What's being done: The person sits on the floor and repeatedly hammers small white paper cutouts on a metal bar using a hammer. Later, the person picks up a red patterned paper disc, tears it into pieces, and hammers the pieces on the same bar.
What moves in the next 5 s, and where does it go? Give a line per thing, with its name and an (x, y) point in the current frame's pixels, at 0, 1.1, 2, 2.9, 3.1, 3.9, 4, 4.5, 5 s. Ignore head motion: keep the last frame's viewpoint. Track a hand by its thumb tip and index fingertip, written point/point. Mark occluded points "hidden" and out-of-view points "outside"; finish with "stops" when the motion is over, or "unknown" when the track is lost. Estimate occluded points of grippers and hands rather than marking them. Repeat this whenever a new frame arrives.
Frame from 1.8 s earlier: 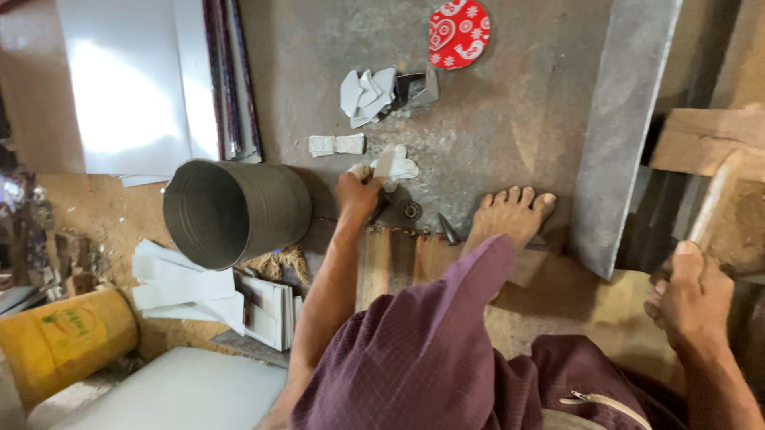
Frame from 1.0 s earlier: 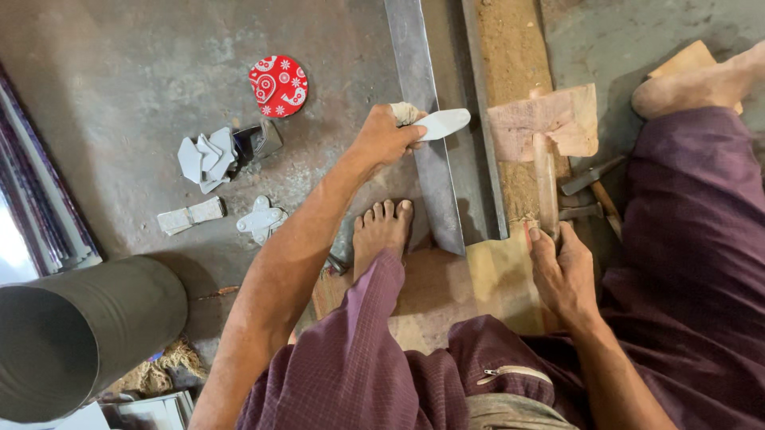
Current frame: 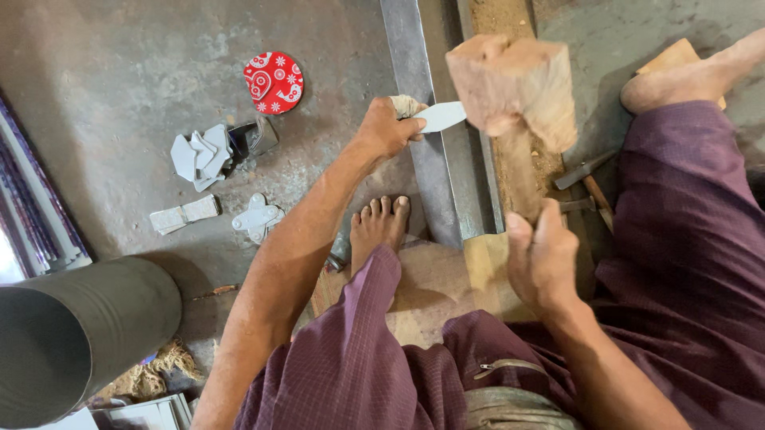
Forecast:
wooden mallet: (516, 119) (659, 126) (475, 126) (513, 118) (621, 92) (517, 113) (543, 114) (618, 108) (509, 155)
white oval cutout with dark underside: (438, 117) (437, 118) (424, 122) (420, 123) (413, 126) (460, 203) (463, 187) (419, 143) (409, 155)
left hand: (422, 124)/(428, 116) (420, 125)/(426, 119) (412, 93)/(404, 108) (403, 96)/(390, 124) (399, 98)/(387, 126) (469, 160)/(472, 160) (458, 185)/(465, 173) (414, 149)/(411, 143) (388, 156)/(385, 146)
right hand: (507, 213)/(523, 213) (543, 195)/(547, 197) (485, 207)/(501, 216) (503, 196)/(505, 216) (561, 185)/(547, 200) (472, 204)/(484, 199) (476, 190)/(492, 190) (581, 206)/(559, 211) (503, 226)/(502, 249)

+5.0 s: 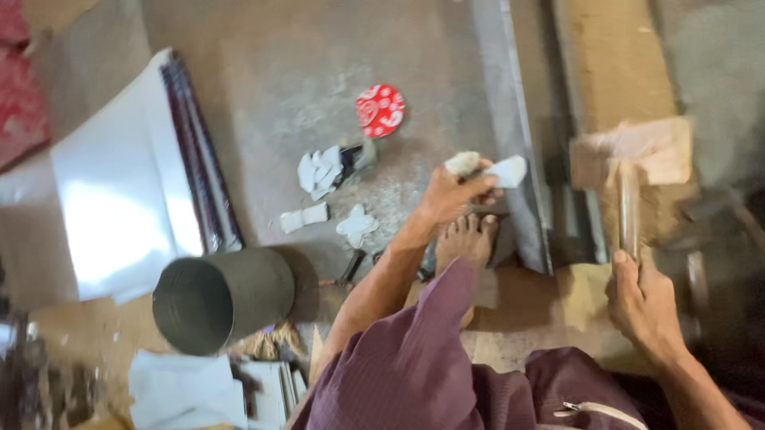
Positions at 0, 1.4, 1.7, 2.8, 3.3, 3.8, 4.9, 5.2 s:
wooden mallet: (630, 174) (606, 166) (650, 163) (610, 100) outside (572, 116) (570, 137) (649, 97)
white oval cutout with dark underside: (506, 173) hidden (353, 160) stops
white oval cutout with red patterned underside: hidden (394, 160) (531, 130) (544, 122) (536, 127) (525, 129) stops
left hand: (483, 173)/(481, 164) (384, 173)/(386, 164) (510, 136)/(516, 126) (526, 129)/(535, 120) (516, 134)/(524, 125) (518, 133)/(523, 125) (512, 101)/(504, 114) (505, 106)/(498, 121)
right hand: (617, 255)/(616, 282) (609, 245)/(615, 270) (645, 257)/(648, 269) (624, 213)/(644, 218) (638, 215)/(644, 210) (615, 201)/(631, 212) (584, 223)/(607, 232) (626, 219)/(629, 229)

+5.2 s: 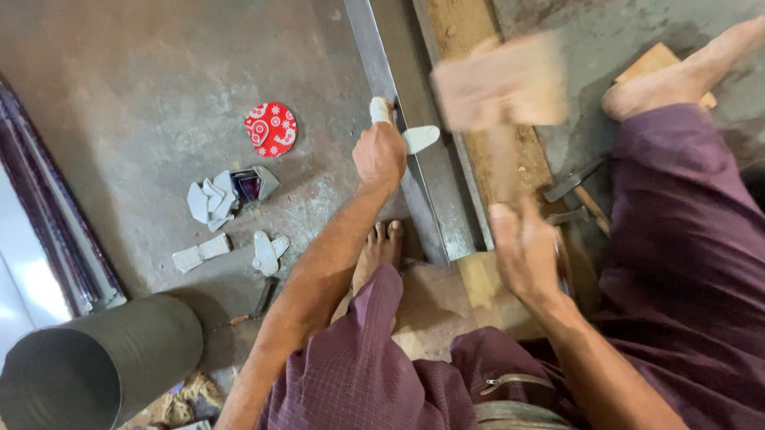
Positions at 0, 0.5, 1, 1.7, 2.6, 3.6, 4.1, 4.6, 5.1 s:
wooden mallet: (501, 110) (637, 120) (483, 129) (519, 113) (639, 111) (480, 168) (480, 169) (481, 154) (496, 158)
white oval cutout with red patterned underside: (417, 140) (408, 144) (405, 143) (438, 179) (407, 154) (244, 185) stops
white oval cutout with purple patterned underside: hidden hidden hidden hidden hidden (263, 249) (274, 252) (384, 141) (415, 137)
left hand: (392, 120)/(388, 134) (386, 120)/(382, 140) (389, 114)/(385, 111) (430, 195)/(429, 178) (401, 156)/(398, 152) (266, 238)/(251, 238) (270, 238)/(256, 234) (367, 151)/(365, 138) (397, 145)/(403, 134)
right hand: (500, 215)/(505, 222) (534, 193)/(522, 211) (481, 204)/(493, 221) (454, 182)/(470, 188) (558, 212)/(539, 228) (482, 235)/(484, 251) (481, 234)/(484, 258) (492, 227)/(496, 249) (509, 241)/(515, 247)

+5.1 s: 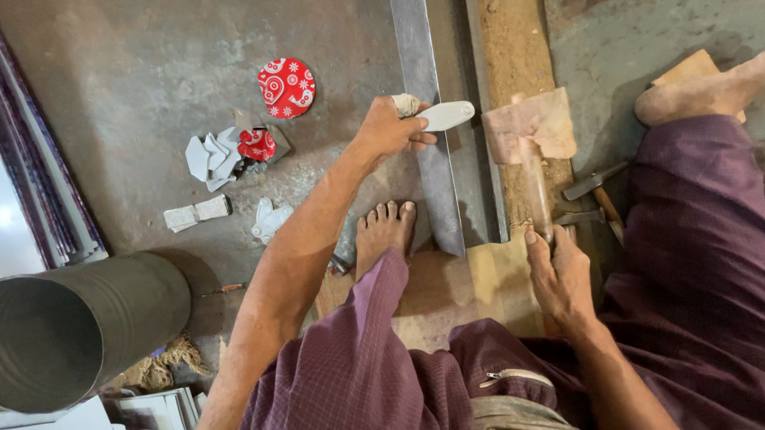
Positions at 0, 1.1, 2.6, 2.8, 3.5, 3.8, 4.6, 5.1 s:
wooden mallet: (530, 147) (604, 101) (475, 125) (472, 130) (681, 84) (666, 102) (511, 96) (534, 104)
white oval cutout with purple patterned underside: (443, 116) (446, 117) (433, 120) (433, 126) (432, 121) (426, 121) (452, 201) (425, 132)
left hand: (425, 122)/(430, 111) (428, 121)/(435, 112) (423, 92)/(418, 99) (420, 88)/(413, 104) (411, 95)/(405, 107) (409, 91)/(403, 103) (473, 146)/(469, 147) (422, 136)/(423, 139)
right hand: (533, 233)/(535, 240) (529, 212)/(547, 200) (495, 211)/(514, 220) (486, 210)/(506, 219) (560, 188)/(541, 207) (584, 175)/(558, 193) (470, 197)/(485, 196) (523, 185)/(514, 204)

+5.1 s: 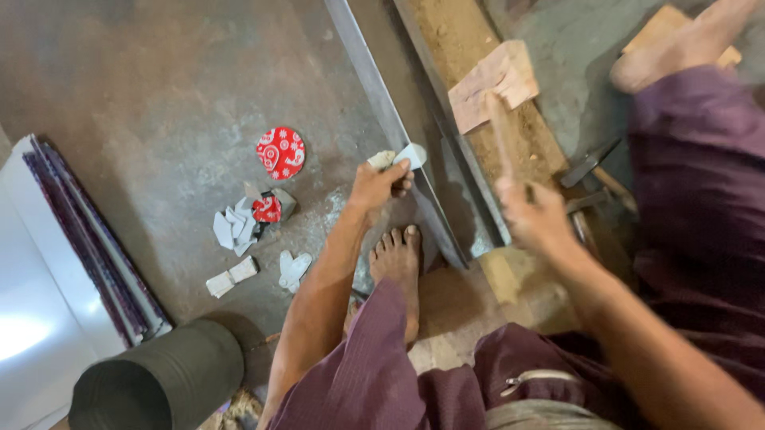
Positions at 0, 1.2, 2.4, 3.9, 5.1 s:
wooden mallet: (496, 107) (482, 150) (506, 135) (509, 100) (524, 130)
white oval cutout with purple patterned underside: (410, 156) (269, 183) (269, 211) stops
white oval cutout: hidden hidden (398, 149) (421, 138) (419, 139)
left hand: (408, 162)/(410, 164) (273, 208)/(262, 198) (383, 167)/(383, 157) (406, 149)/(413, 139) (408, 148)/(412, 139)
right hand: (508, 184)/(505, 204) (499, 216)/(510, 241) (522, 209)/(529, 231) (501, 210)/(515, 208) (502, 217)/(524, 213)

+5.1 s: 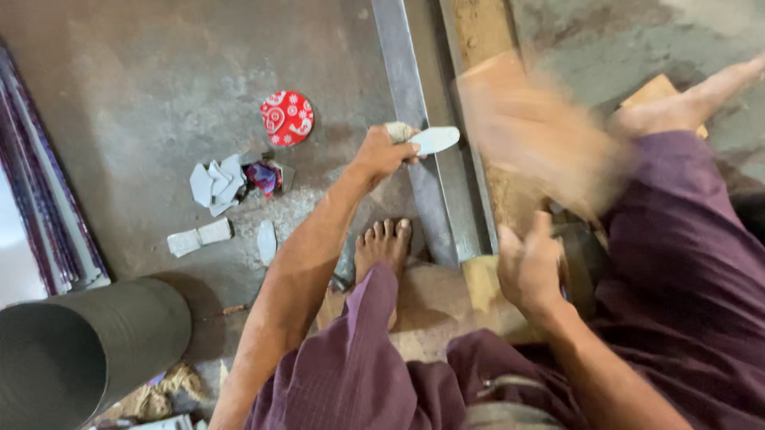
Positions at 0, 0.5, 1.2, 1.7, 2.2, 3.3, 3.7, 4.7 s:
wooden mallet: (540, 153) (480, 126) (453, 146) (531, 114) (678, 138) (521, 128) (521, 126) (521, 163)
white oval cutout: (432, 141) (430, 142) (427, 142) (425, 142) (422, 144) (458, 195) (422, 158) (423, 183)
left hand: (419, 147)/(424, 139) (417, 148)/(422, 140) (408, 118)/(405, 121) (402, 122)/(398, 119) (402, 116)/(395, 133) (448, 167)/(453, 166) (420, 165)/(418, 167) (411, 186)/(412, 181)
right hand: (504, 229)/(523, 229) (488, 213)/(506, 220) (477, 222)/(494, 227) (517, 207)/(512, 218) (557, 188)/(534, 208) (472, 198)/(482, 202) (495, 196)/(496, 213) (501, 238)/(501, 256)

